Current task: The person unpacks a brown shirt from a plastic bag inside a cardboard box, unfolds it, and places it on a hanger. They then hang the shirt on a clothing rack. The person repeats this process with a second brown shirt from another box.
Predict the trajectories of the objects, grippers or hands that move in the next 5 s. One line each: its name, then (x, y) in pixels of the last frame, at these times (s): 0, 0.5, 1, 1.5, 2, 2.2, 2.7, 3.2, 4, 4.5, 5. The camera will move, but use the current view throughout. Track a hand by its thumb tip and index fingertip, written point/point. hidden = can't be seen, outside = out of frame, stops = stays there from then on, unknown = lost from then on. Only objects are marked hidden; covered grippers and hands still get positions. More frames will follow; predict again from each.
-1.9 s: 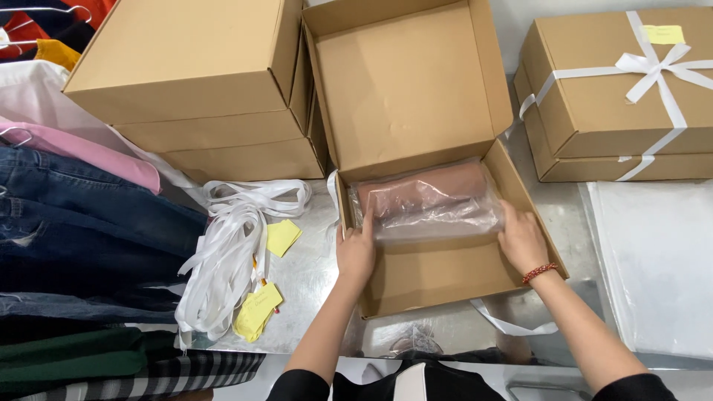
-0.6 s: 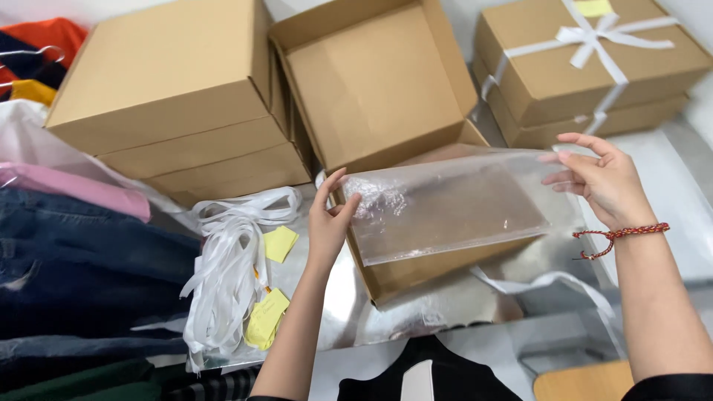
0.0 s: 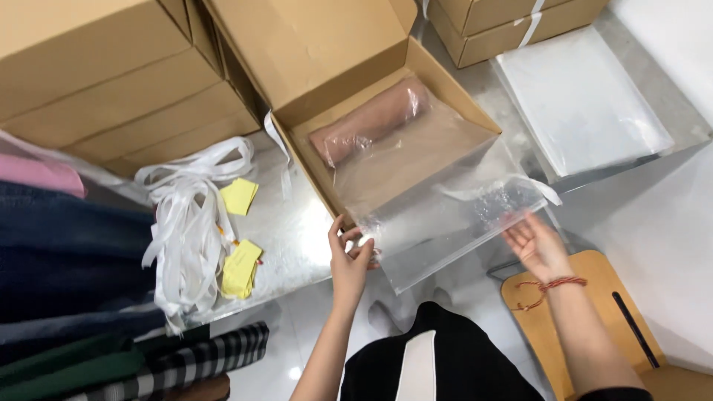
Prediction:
clear plastic zip bag: (423, 184) (407, 184) (408, 178) (414, 180) (420, 186) (423, 174) (434, 167) (447, 187) (442, 154) (422, 125) (359, 156)
brown shirt: (370, 123) (370, 123) (370, 123) (370, 123) (370, 123) (370, 123) (370, 123) (370, 123) (364, 101) (353, 82) (412, 131)
left hand: (370, 241)/(342, 218) (393, 272)/(388, 268) (413, 283)/(409, 284) (406, 286)/(400, 289) (484, 276)/(488, 250) (451, 261)/(453, 230) (449, 234)/(453, 212) (341, 187)/(354, 176) (295, 137)/(285, 138) (260, 117)/(271, 119) (176, 130)/(185, 124)
right hand: (526, 211)/(522, 214) (506, 217)/(508, 221) (433, 280)/(430, 283) (504, 212)/(500, 215) (547, 198)/(528, 194) (556, 193)/(540, 182) (411, 161)/(402, 153) (389, 145)/(383, 146) (366, 105)/(369, 113) (359, 80)/(357, 87) (397, 129)/(398, 100)

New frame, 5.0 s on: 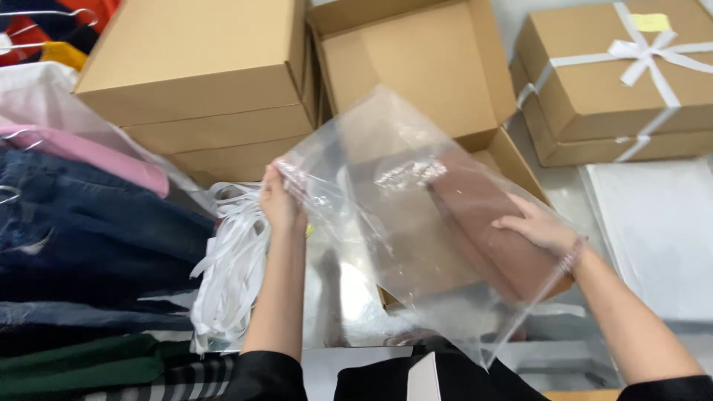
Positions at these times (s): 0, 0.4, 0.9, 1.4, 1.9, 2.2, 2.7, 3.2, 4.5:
clear plastic zip bag: (423, 223) (412, 215) (425, 205) (431, 208) (431, 208) (431, 208) (431, 208) hidden hidden
brown shirt: (496, 228) (605, 281) (627, 282) (508, 372) outside outside outside outside outside
left hand: (270, 165)/(279, 161) (273, 192)/(281, 187) (329, 223)/(280, 223) (405, 345)/(417, 294) outside outside outside outside outside
right hand: (481, 223)/(486, 191) (599, 271)/(589, 238) (650, 292)/(646, 267) (495, 341)/(460, 314) outside outside outside outside outside

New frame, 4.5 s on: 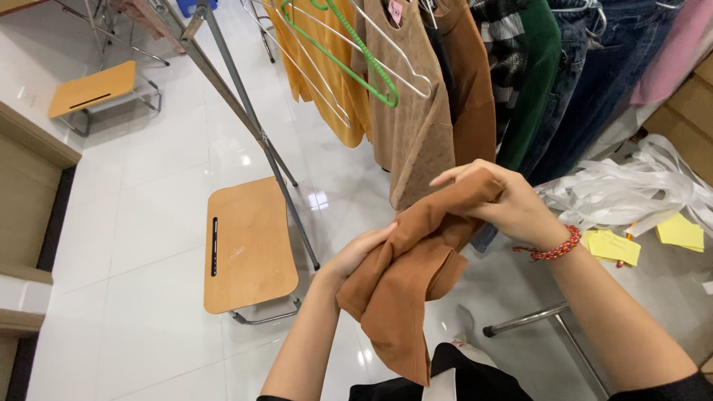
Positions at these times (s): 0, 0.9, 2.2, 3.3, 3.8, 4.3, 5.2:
brown shirt: (412, 267) (416, 226) (356, 240) (355, 248) (338, 263) (358, 260) (368, 283)
white wire hanger: (314, 69) (314, 69) (314, 69) (314, 69) (303, 60) (373, 122) (502, 117)
left hand: (401, 222)/(422, 228) (360, 170)/(370, 170) (322, 177)/(329, 175) (327, 182)/(334, 179) (315, 191)/(323, 188) (345, 184)/(353, 187) (355, 202)/(366, 203)
right hand: (450, 207)/(449, 180) (448, 155)/(445, 171) (406, 85)/(405, 75) (351, 107)/(349, 83) (343, 120)/(337, 117) (404, 244)/(404, 262) (522, 118)/(513, 144)

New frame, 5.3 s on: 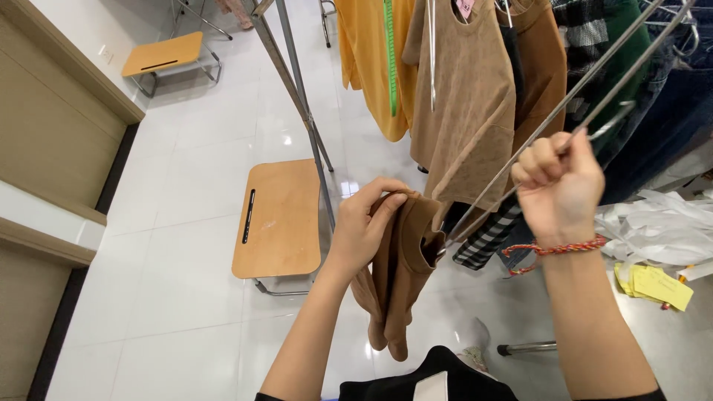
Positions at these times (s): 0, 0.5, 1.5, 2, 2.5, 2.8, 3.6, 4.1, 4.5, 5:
brown shirt: (399, 273) (398, 237) (401, 263) (415, 259) (508, 265) (549, 276) (460, 92) outside stops
white wire hanger: (574, 128) (452, 183) (392, 198) (399, 196) (473, 174) (526, 154) outside outside hidden hidden
left hand: (400, 193)/(410, 196) (317, 185)/(328, 181) (321, 211)/(326, 206) (322, 195)/(333, 190) (393, 168)/(391, 168) (401, 155)/(403, 149) (398, 147)/(407, 143) (419, 175)/(429, 172) (571, 247)/(581, 251) outside
right hand: (573, 126)/(557, 156) (483, 151)/(467, 175) (428, 218)/(425, 181) (535, 247)/(521, 209) (599, 261)/(571, 260) (665, 275)/(622, 243) (492, 44)/(487, 19) (485, 106)/(499, 67) (634, 267)/(659, 246) outside

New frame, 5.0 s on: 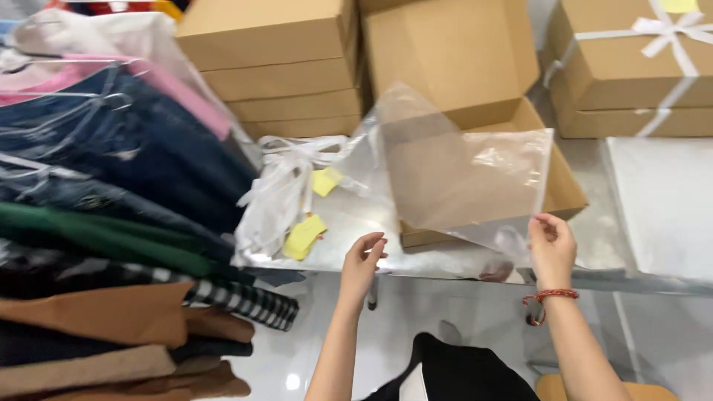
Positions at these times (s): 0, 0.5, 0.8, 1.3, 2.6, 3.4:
clear plastic zip bag: (446, 178) (457, 163) (481, 149) (482, 153) (487, 174) (492, 172)
left hand: (382, 243)/(385, 239) (461, 207)/(465, 225) (426, 185)/(425, 181) (366, 189)/(368, 188) (350, 158)/(351, 166) (354, 155)/(356, 158)
right hand: (526, 221)/(530, 219) (534, 203)/(531, 200) (570, 182)/(565, 180) (580, 184)/(579, 184) (558, 112)/(557, 110) (578, 82)/(568, 90)

